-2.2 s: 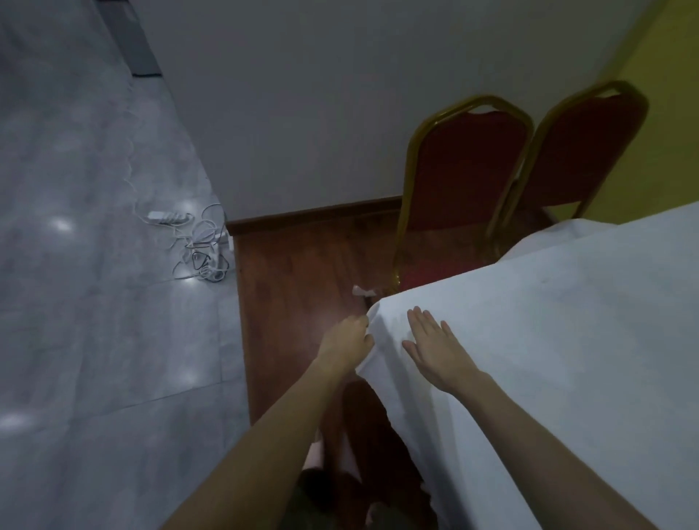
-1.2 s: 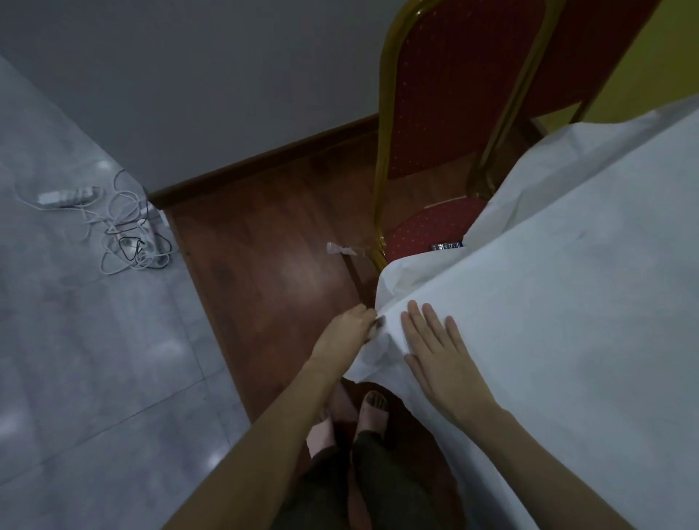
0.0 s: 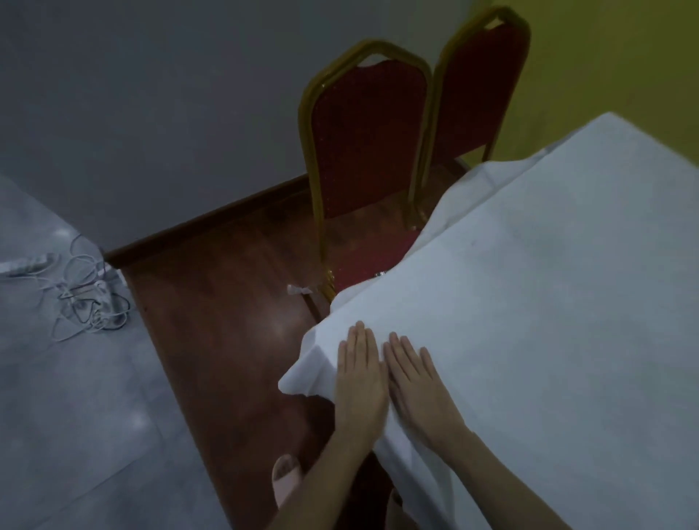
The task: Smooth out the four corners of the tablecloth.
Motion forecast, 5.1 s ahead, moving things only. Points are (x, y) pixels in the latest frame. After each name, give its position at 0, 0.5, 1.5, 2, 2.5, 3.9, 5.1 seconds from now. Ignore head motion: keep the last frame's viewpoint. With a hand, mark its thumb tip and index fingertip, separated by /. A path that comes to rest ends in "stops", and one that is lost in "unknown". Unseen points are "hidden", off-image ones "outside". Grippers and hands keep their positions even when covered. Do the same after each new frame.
white tablecloth: (552, 333) (516, 310) (508, 325) (526, 350) (576, 390) (629, 444) (691, 457)
left hand: (377, 361)/(367, 337) (368, 345)/(342, 324) (366, 349)/(343, 330) (359, 349)/(344, 324) (414, 420)/(395, 386) (496, 499)/(474, 459) outside
right hand: (391, 373)/(392, 342) (376, 344)/(356, 316) (367, 347)/(350, 315) (498, 313)/(499, 280) (461, 435)/(443, 397) outside outside/(593, 496)

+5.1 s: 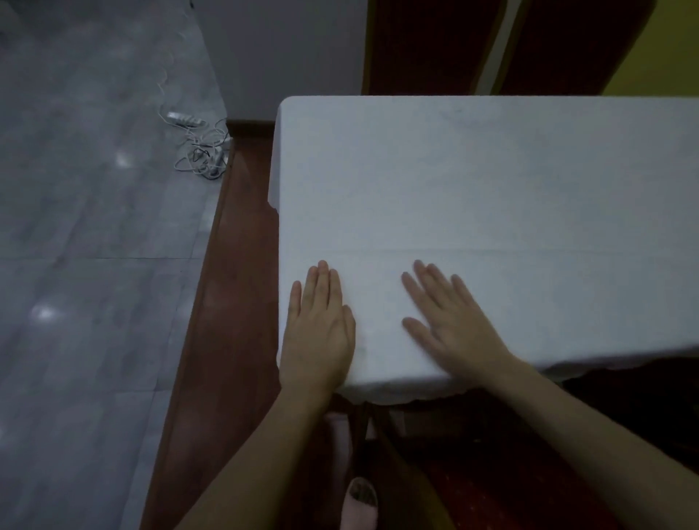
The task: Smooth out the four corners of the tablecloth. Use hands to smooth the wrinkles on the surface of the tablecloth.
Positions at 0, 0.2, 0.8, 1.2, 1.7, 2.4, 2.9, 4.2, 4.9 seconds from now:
white tablecloth: (508, 235) (510, 243) (567, 246) (552, 238) (532, 217) (484, 208) (469, 197) (495, 216) (566, 237)
left hand: (341, 305)/(329, 269) (341, 307)/(329, 271) (422, 292)/(399, 254) (463, 236)/(414, 206) (461, 232)/(415, 204) (445, 157)/(419, 133) (400, 150)/(385, 132) (451, 161)/(442, 135) (499, 193)/(481, 174)
right hand: (407, 318)/(410, 275) (476, 291)/(498, 254) (485, 299)/(468, 256) (597, 266)/(584, 237) (504, 205)/(497, 173) (495, 225)/(475, 193) (459, 176)/(434, 150) (525, 152)/(514, 141) outside

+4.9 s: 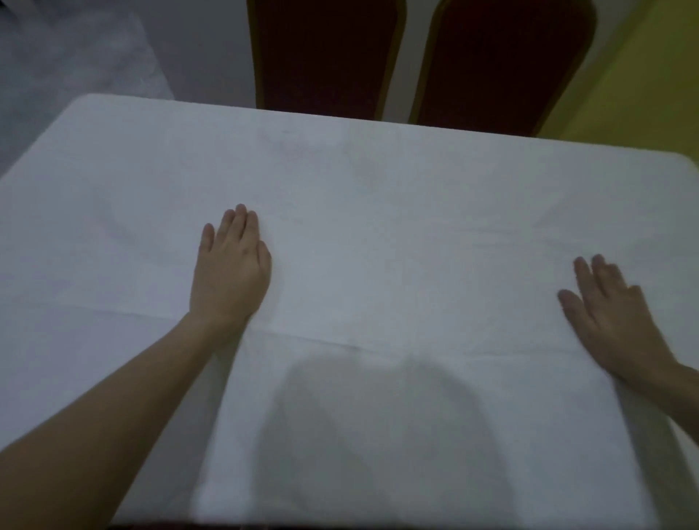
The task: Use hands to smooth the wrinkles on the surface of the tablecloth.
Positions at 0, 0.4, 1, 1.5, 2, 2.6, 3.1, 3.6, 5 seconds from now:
white tablecloth: (355, 311) (335, 311) (291, 326) (305, 341) (440, 349) (614, 380) (563, 346) (521, 337) (527, 264)
left hand: (256, 243)/(248, 214) (256, 260)/(248, 231) (192, 382)/(196, 327) (185, 378)/(189, 326) (526, 412)/(501, 354) (582, 398)/(547, 346) (526, 374)/(507, 333) (587, 350)/(558, 301) (504, 249)/(471, 227)
right hand: (573, 292)/(586, 270) (257, 390)/(268, 321) (422, 399)/(461, 356) (355, 440)/(357, 369) (532, 467)/(515, 407) outside (612, 420)/(574, 352) (679, 364)/(661, 316) (551, 245)/(530, 203)

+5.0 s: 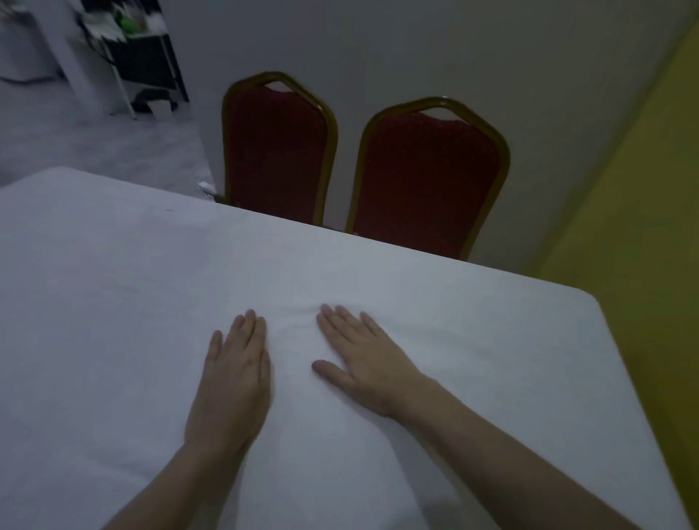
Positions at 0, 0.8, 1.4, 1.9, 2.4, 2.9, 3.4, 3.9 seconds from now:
white tablecloth: (295, 377) (335, 349) (356, 341) (289, 344) (272, 349) (292, 397) (278, 486) (282, 501)
left hand: (258, 352)/(256, 322) (299, 279)/(285, 261) (320, 283)/(307, 263) (280, 279)/(261, 263) (274, 276)/(263, 262) (295, 362)/(288, 334) outside/(370, 455) (379, 524)/(375, 446)
right hand: (319, 359)/(323, 309) (354, 329)/(350, 289) (533, 288)/(546, 270) (299, 277)/(290, 249) (375, 259)/(380, 239) (433, 351)/(442, 316) outside/(396, 523) outside

